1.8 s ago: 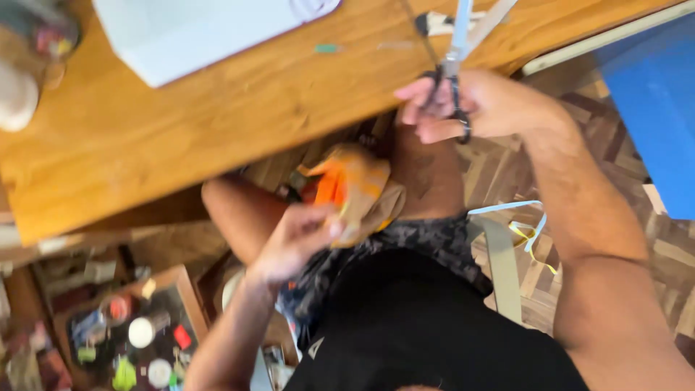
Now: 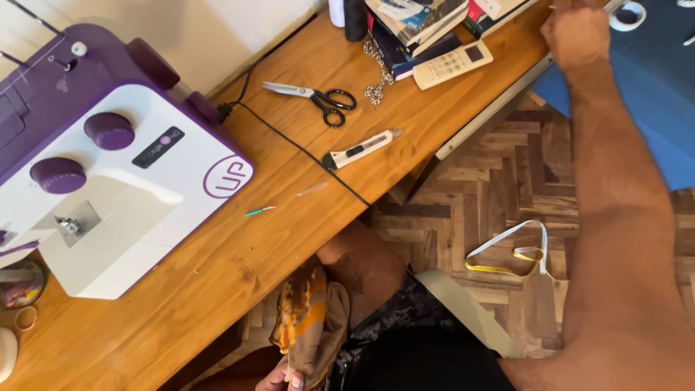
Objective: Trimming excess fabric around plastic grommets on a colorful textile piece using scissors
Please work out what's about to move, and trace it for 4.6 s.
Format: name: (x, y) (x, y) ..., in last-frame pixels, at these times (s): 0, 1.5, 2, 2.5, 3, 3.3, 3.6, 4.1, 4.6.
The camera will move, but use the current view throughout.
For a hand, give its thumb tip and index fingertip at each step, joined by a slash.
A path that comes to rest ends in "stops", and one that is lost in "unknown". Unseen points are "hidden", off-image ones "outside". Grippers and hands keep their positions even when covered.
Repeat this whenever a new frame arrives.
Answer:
orange striped fabric piece with green lining: (309, 324) outside outside outside outside outside outside outside outside
left hand: (299, 373)/(310, 369) outside outside outside outside outside outside outside outside
right hand: (545, 23)/(564, 12) outside outside outside outside outside outside outside outside

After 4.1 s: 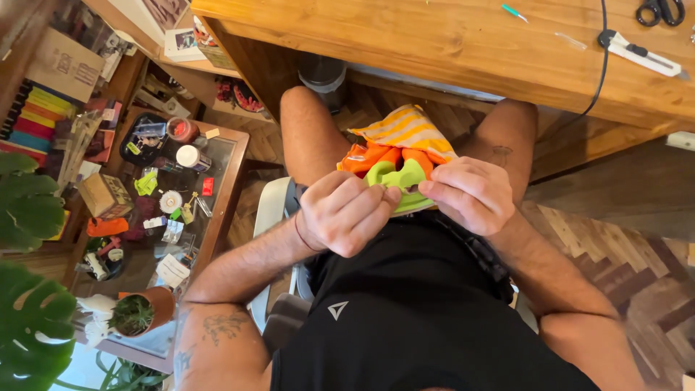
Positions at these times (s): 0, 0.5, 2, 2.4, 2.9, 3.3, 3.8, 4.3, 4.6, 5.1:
orange striped fabric piece with green lining: (399, 155) (409, 123) hidden (365, 155) (417, 123) (446, 125) (466, 132) (460, 147) stops
small metal grommet: hidden hidden hidden hidden (405, 146) (432, 173) (466, 191) (464, 202) (463, 208) (461, 218)
left hand: (391, 197)/(386, 205) (414, 155)/(401, 170) (429, 199)/(456, 160) (347, 188)/(344, 178) (386, 158)/(386, 152) (408, 181)/(410, 175) (451, 196)/(431, 189) (460, 221)/(439, 208) (453, 219)/(444, 213) (457, 212)/(438, 206)
right hand: (427, 192)/(422, 186) (429, 157)/(432, 150) (441, 153)/(439, 139) (370, 172)/(361, 145) (424, 153)/(417, 151) (453, 172)/(443, 152) (477, 194)/(478, 174) (475, 220)/(500, 216) (463, 236)/(489, 226) (466, 220)/(499, 221)

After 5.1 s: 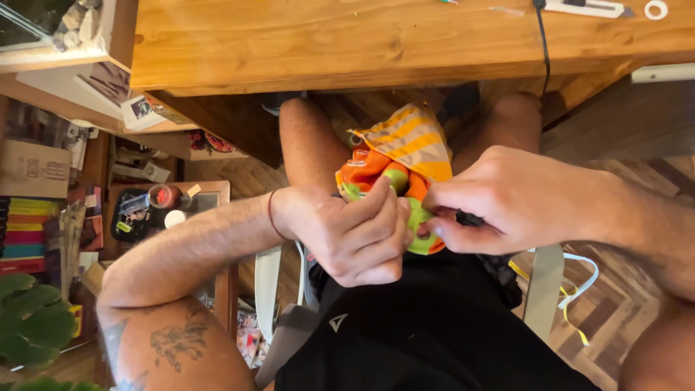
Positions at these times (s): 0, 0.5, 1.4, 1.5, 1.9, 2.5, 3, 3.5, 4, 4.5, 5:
orange striped fabric piece with green lining: (400, 165) (396, 164) (389, 155) (388, 151) (388, 148) (354, 141) (327, 151) (324, 156) (341, 149) (371, 143) (372, 141)
small metal grommet: (424, 231) (421, 232) (400, 203) (397, 199) (387, 185) (366, 180) (348, 175) (347, 175) (359, 182) (381, 174) (386, 168)
left hand: (413, 234)/(396, 230) (400, 251)/(391, 236) (385, 228)/(379, 220) (385, 220)/(377, 219) (374, 196)/(369, 199) (358, 182)/(356, 187) (335, 189)/(340, 191) (334, 199)/(346, 186) (351, 200)/(363, 197) (361, 190)/(374, 181) (362, 183)/(380, 174)
right hand: (432, 228)/(463, 219) (438, 233)/(451, 219) (413, 198)/(407, 199) (411, 197)/(406, 197) (393, 202)/(399, 192) (373, 175)/(366, 165) (373, 176)/(362, 180) (370, 181)/(363, 190) (380, 190)/(377, 193) (401, 189)/(394, 198) (403, 186)/(395, 192)

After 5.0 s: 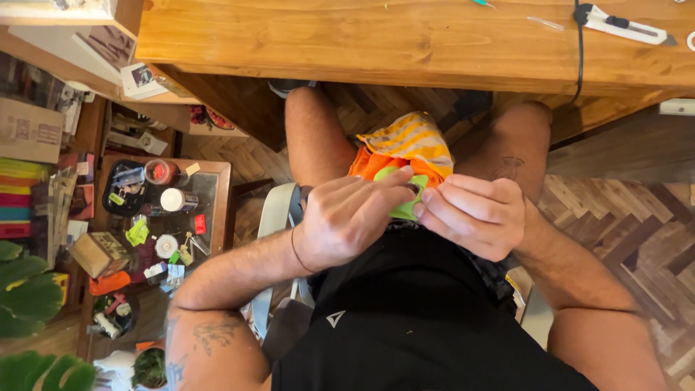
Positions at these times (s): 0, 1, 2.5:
orange striped fabric piece with green lining: (403, 160) (366, 155) (444, 132)
white plastic ring: (692, 41) hidden outside
small metal grommet: (414, 189) hidden (417, 123)
left hand: (391, 205)/(409, 195) (384, 188)/(374, 198) (409, 127)/(392, 141)
right hand: (429, 209)/(418, 212) (392, 195)/(392, 177) outside

